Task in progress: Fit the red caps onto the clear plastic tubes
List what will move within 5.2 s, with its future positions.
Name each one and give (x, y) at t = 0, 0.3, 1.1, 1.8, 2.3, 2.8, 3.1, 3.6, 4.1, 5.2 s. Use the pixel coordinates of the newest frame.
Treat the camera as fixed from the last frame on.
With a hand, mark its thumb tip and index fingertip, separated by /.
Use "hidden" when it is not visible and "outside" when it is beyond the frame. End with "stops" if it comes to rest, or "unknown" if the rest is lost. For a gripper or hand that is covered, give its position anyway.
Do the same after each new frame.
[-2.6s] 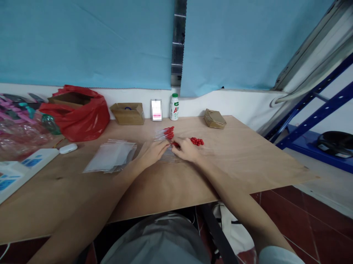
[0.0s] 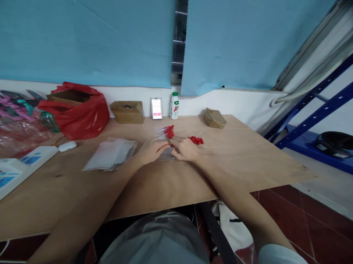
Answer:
red cap: (172, 146) (174, 143) (173, 144) (184, 134) (201, 127) (199, 134) (200, 135) (203, 140) (204, 142) hidden
clear plastic tube: (168, 146) (169, 144) (169, 144) (189, 136) (205, 129) (203, 135) (205, 136) (208, 141) hidden hidden
left hand: (168, 146)/(170, 149) (168, 145)/(168, 146) (168, 145)/(169, 145) (163, 140)/(162, 145) (166, 142)/(167, 142) (166, 143)/(168, 143) (166, 142)/(167, 144) (162, 139)/(164, 140) (160, 135)/(163, 135) (168, 139)/(169, 135)
right hand: (173, 149)/(171, 149) (172, 146)/(171, 145) (173, 145)/(170, 148) (185, 133)/(186, 139) (200, 127)/(199, 128) (199, 136)/(199, 135) (200, 136)/(200, 135) (206, 141)/(207, 142) (207, 141)/(205, 142) (178, 137)/(174, 134)

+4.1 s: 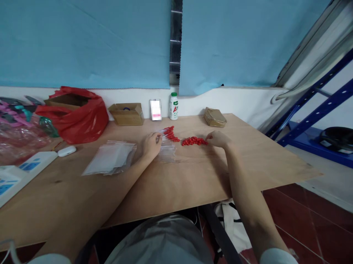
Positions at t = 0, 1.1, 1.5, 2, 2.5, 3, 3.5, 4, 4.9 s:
left hand: (160, 137)/(163, 136) (167, 141)/(169, 136) (168, 143)/(168, 143) (168, 146)/(168, 147) (168, 147)/(169, 147) (169, 146)/(168, 144) (169, 147)/(168, 147) stops
right hand: (208, 141)/(206, 142) (178, 138)/(174, 135) (175, 141)/(169, 138) (172, 146)/(173, 145) (174, 146)/(174, 148) (174, 145)/(172, 141) (174, 146)/(173, 146) (176, 147)/(174, 148) (173, 146)/(173, 147)

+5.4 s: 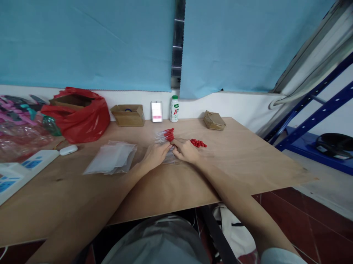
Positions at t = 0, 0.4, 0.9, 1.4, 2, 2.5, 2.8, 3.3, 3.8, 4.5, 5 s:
red cap: (173, 145) (174, 143) (173, 144) (175, 144) (211, 122) (207, 138) (205, 141) (204, 145) hidden hidden hidden
clear plastic tube: (170, 146) (170, 145) (170, 145) (171, 145) (216, 125) (210, 140) (209, 143) hidden hidden hidden hidden
left hand: (170, 147)/(170, 149) (170, 147)/(169, 147) (169, 148)/(169, 148) (170, 147)/(171, 150) (165, 145)/(166, 146) (170, 150)/(171, 149) (171, 150)/(172, 150) (164, 142)/(165, 144) (163, 142)/(164, 144) (164, 143)/(166, 142) (166, 147)/(166, 148)
right hand: (174, 148)/(172, 149) (174, 145)/(173, 148) (173, 147)/(174, 146) (178, 146)/(174, 148) (213, 123)/(213, 119) (206, 142)/(204, 140) (207, 145)/(203, 141) (203, 137)/(200, 136) (173, 142)/(169, 136) (170, 141)/(168, 139) (172, 145)/(171, 145)

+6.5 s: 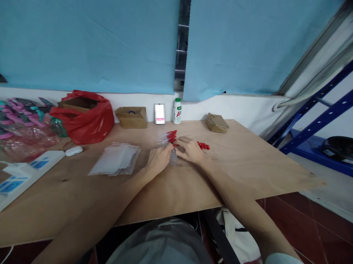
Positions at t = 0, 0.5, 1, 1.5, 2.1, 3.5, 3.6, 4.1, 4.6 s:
right hand: (176, 148)/(174, 147) (176, 150)/(176, 152) (177, 150)/(177, 153) (175, 149)/(174, 148) (176, 152)/(176, 153) stops

